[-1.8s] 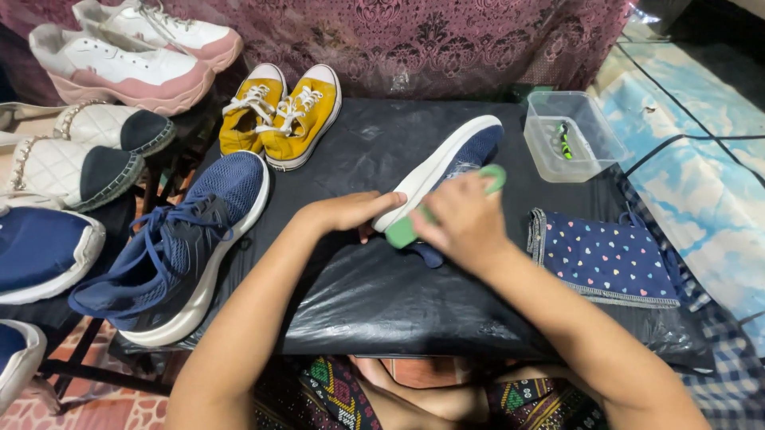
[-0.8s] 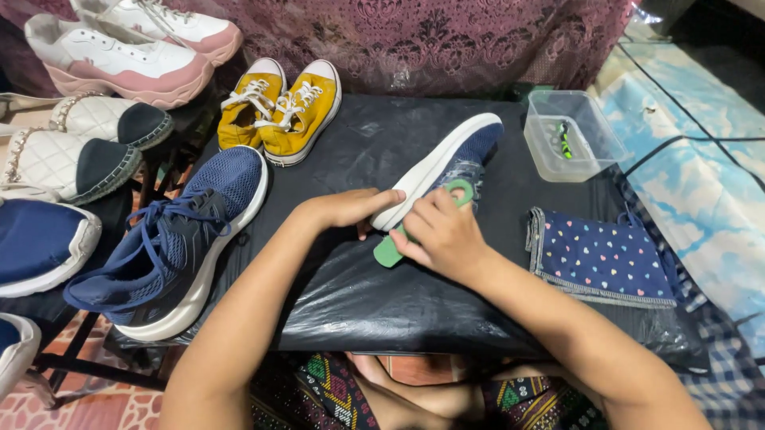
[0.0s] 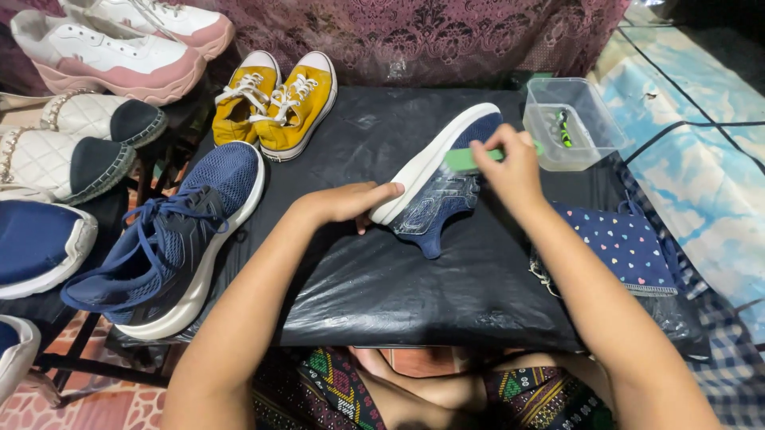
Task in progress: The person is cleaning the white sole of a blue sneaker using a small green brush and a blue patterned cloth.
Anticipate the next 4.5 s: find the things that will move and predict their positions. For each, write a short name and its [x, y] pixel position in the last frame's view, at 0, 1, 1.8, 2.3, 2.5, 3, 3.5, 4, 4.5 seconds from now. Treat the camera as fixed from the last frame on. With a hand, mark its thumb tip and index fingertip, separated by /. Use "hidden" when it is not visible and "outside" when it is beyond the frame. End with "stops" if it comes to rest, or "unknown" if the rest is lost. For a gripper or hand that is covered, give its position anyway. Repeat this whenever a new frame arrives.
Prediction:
small green brush: [490, 156] [433, 200] [490, 156] [460, 174] [501, 152] [493, 156] [465, 173] [440, 198] [472, 168]
right hand: [475, 147]/[489, 150] [411, 202]/[428, 201] [477, 144]/[491, 149] [444, 168]/[460, 170] [489, 139]/[504, 146] [481, 144]/[495, 149] [446, 164]/[462, 166] [418, 200]/[435, 197] [458, 159]/[473, 163]

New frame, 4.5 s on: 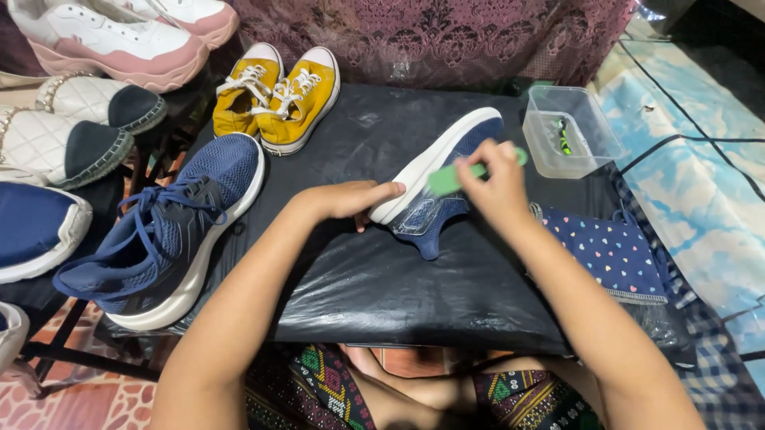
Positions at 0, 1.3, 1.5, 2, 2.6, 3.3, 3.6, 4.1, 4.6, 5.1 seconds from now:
small green brush: [473, 172] [432, 207] [459, 179] [424, 218] [427, 216] [433, 212] [488, 164] [474, 175] [466, 178] [442, 200]
right hand: [460, 163]/[474, 168] [411, 205]/[429, 208] [443, 172]/[456, 176] [398, 224]/[419, 223] [401, 221]/[421, 222] [415, 210]/[432, 213] [477, 155]/[486, 164] [458, 168]/[471, 175] [450, 171]/[464, 178] [425, 194]/[438, 199]

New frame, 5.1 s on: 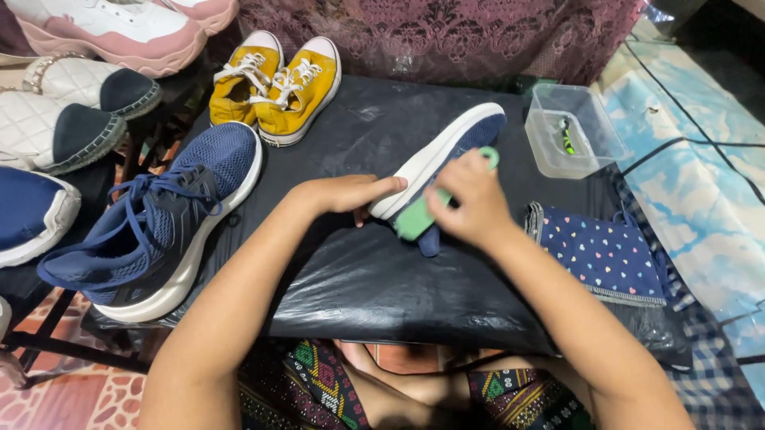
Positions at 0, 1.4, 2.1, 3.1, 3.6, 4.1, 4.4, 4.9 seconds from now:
small green brush: [443, 196] [504, 155] [498, 158] [492, 158] [506, 153] [486, 161] [479, 167] [497, 156]
right hand: [426, 189]/[439, 194] [495, 139]/[502, 150] [486, 142]/[497, 156] [486, 146]/[487, 160] [501, 141]/[507, 150] [479, 148]/[484, 162] [469, 155]/[475, 175] [490, 144]/[493, 150]

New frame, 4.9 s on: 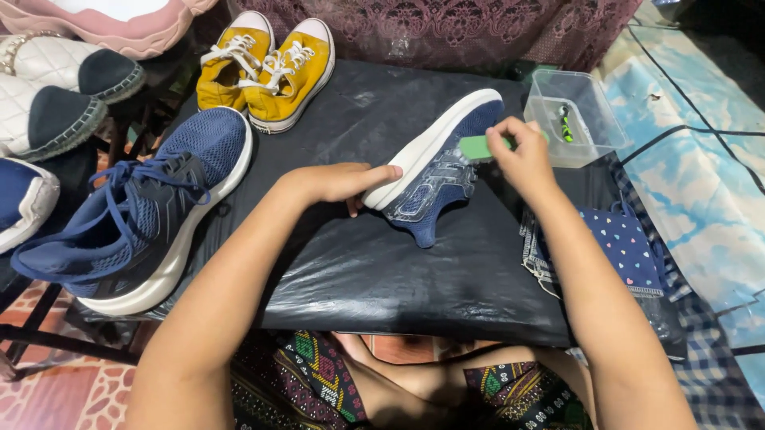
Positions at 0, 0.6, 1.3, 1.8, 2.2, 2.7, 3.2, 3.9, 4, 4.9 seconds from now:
small green brush: [497, 145] [503, 142] [501, 141] [486, 151] [469, 159] [494, 146] [500, 147] [507, 143] [495, 145] [509, 147]
right hand: [490, 132]/[493, 138] [498, 128]/[501, 143] [495, 127]/[508, 134] [475, 138]/[486, 143] [454, 148]/[465, 151] [487, 133]/[493, 137] [488, 132]/[499, 142] [497, 128]/[504, 147] [479, 132]/[490, 148] [498, 131]/[508, 156]

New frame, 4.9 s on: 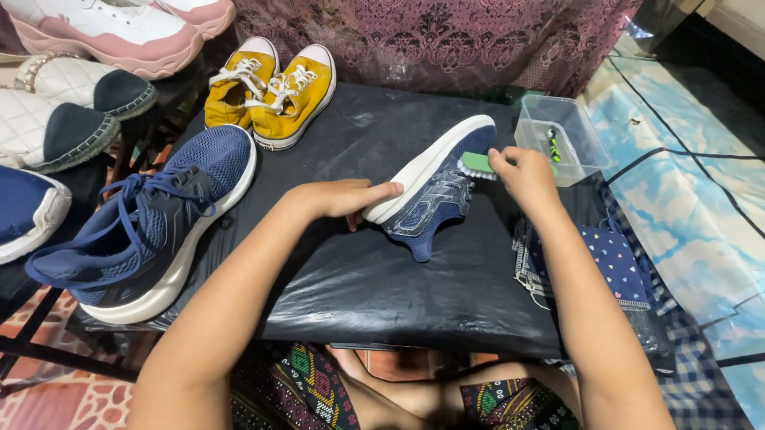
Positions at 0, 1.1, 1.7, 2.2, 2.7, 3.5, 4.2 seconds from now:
small green brush: [502, 167] [492, 160] [500, 162] [492, 166] [500, 164] [478, 167] [469, 170]
right hand: [491, 152]/[501, 176] [486, 148]/[491, 165] [495, 151]/[501, 166] [478, 152]/[488, 169] [482, 151]/[495, 169] [460, 157]/[467, 170] [450, 161]/[460, 173]

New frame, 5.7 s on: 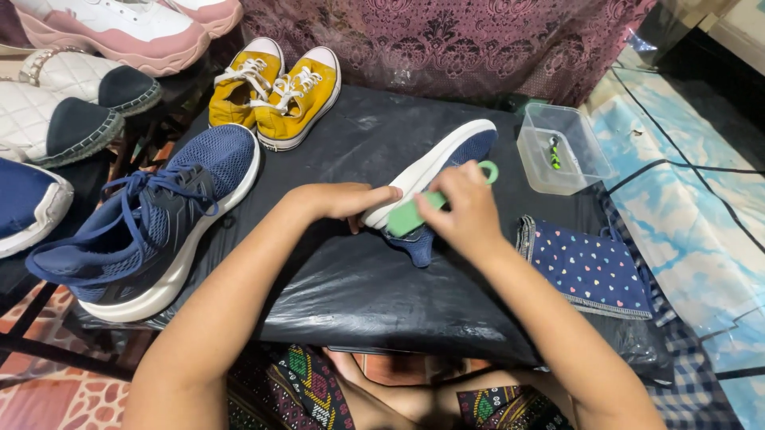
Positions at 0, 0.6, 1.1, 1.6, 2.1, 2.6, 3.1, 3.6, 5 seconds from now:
small green brush: [440, 199] [424, 216] [453, 189] [481, 175] [481, 180] [483, 175] [584, 139] [601, 162] [583, 155]
blue sneaker with white sole: [428, 186] [430, 181] [430, 185] [431, 188] [431, 189] [430, 191] [432, 188] [431, 187] [414, 170]
left hand: [404, 192]/[377, 218] [401, 192]/[375, 214] [403, 191]/[376, 214] [406, 189]/[378, 215] [403, 192]/[375, 217] [401, 192]/[375, 216] [399, 190]/[382, 220] [398, 188]/[381, 220] [357, 168]/[342, 209]
right hand: [416, 197]/[436, 197] [392, 219]/[418, 218] [435, 182]/[452, 185] [466, 168]/[480, 172] [476, 172]/[479, 176] [479, 167]/[481, 172] [582, 144]/[591, 122] [595, 155]/[603, 130] [595, 170]/[590, 164]

